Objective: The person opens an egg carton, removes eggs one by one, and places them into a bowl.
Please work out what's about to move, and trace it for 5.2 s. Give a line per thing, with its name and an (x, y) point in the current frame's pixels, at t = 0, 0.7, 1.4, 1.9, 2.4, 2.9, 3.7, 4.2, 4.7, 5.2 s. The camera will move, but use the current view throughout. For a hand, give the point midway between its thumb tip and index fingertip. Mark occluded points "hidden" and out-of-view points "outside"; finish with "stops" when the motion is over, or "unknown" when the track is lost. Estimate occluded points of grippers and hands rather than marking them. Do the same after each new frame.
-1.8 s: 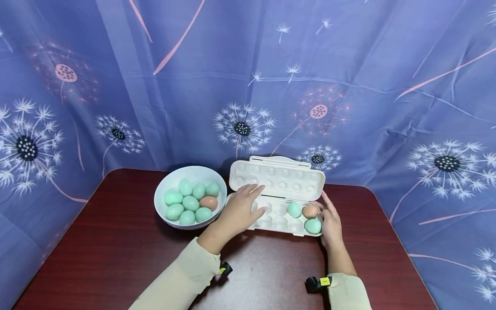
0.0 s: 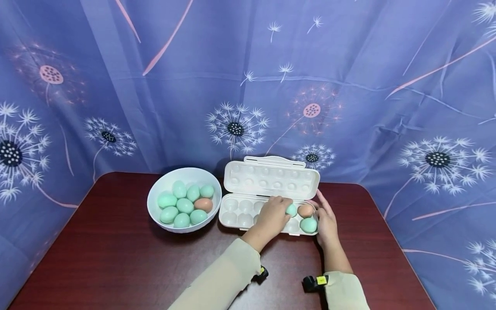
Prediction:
mint green egg: (290, 209) (290, 209) (284, 201) (272, 196) (251, 192) (223, 183) (195, 185) (195, 191) stops
left hand: (294, 209) (295, 209) (290, 201) (277, 196) (256, 193) (227, 183) (199, 184) (199, 190) stops

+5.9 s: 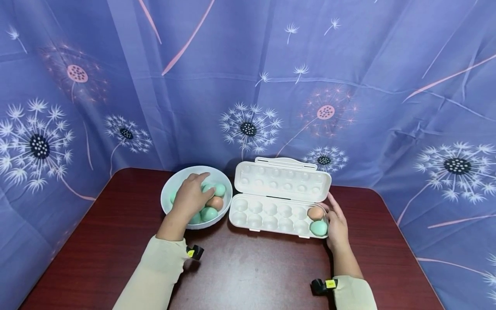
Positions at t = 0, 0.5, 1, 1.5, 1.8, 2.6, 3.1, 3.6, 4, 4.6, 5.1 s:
left hand: (214, 181) (222, 177) (249, 187) (272, 197) (285, 204) (315, 223) (324, 227) (325, 227) (326, 227) (326, 225) (324, 220)

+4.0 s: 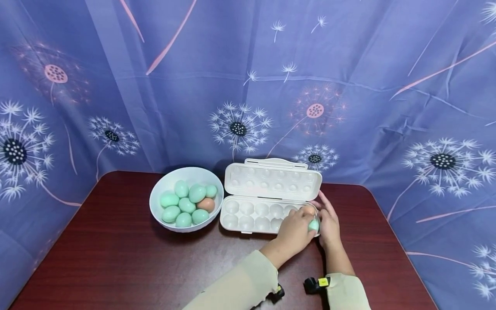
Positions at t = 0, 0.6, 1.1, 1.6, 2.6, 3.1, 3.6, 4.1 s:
mint green egg: (312, 225) (313, 224) (311, 221) (301, 206) (249, 185) (219, 175) (199, 174) (190, 177)
left hand: (318, 225) (318, 224) (316, 218) (306, 206) (254, 184) (223, 172) (203, 172) (194, 174)

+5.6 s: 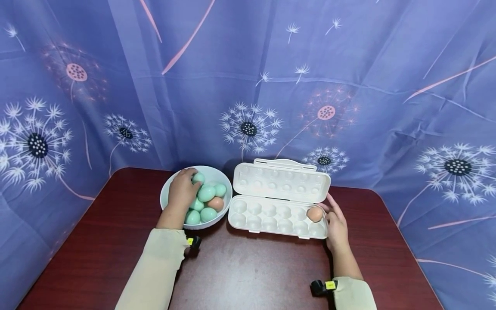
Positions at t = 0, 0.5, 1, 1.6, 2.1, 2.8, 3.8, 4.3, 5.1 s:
left hand: (201, 177) (201, 177) (200, 176) (201, 172) (213, 168) (255, 184) (301, 208) (317, 216) (321, 218)

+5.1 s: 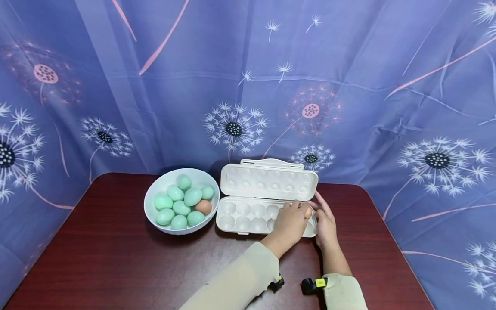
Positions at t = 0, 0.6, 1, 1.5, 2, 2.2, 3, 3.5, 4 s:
brown egg: (305, 212) (305, 212) (306, 211) (301, 206) (285, 197) (276, 192) (237, 182) (211, 174) (197, 176)
left hand: (310, 216) (309, 215) (311, 212) (304, 207) (290, 197) (282, 192) (243, 182) (214, 172) (201, 175)

